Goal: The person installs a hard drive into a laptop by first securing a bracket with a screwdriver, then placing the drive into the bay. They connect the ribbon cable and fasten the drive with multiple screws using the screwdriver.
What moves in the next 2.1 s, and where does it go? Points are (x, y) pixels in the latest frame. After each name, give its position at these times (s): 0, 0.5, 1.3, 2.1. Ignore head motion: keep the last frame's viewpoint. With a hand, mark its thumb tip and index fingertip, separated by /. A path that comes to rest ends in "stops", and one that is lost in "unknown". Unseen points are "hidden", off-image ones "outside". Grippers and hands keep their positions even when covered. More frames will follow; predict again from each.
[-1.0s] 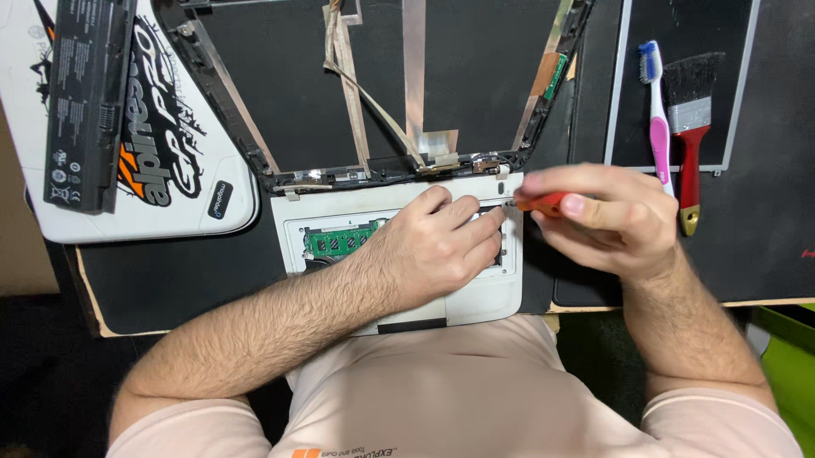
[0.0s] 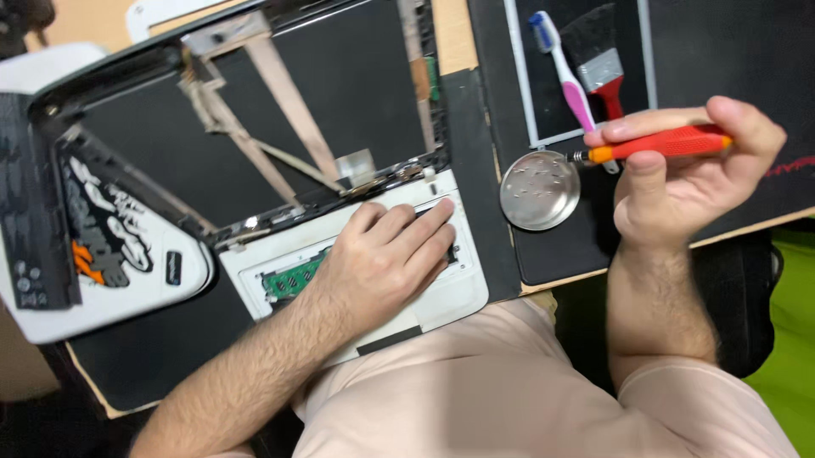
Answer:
orange-handled screwdriver: (649, 146) (646, 162) (608, 166) (548, 208)
left hand: (447, 242)/(447, 230) (447, 246)/(447, 230) (448, 246)/(445, 230) (421, 279)/(416, 250)
right hand: (642, 160)/(715, 111) (639, 160)/(683, 141) (595, 163)/(638, 147) (557, 210)/(588, 172)

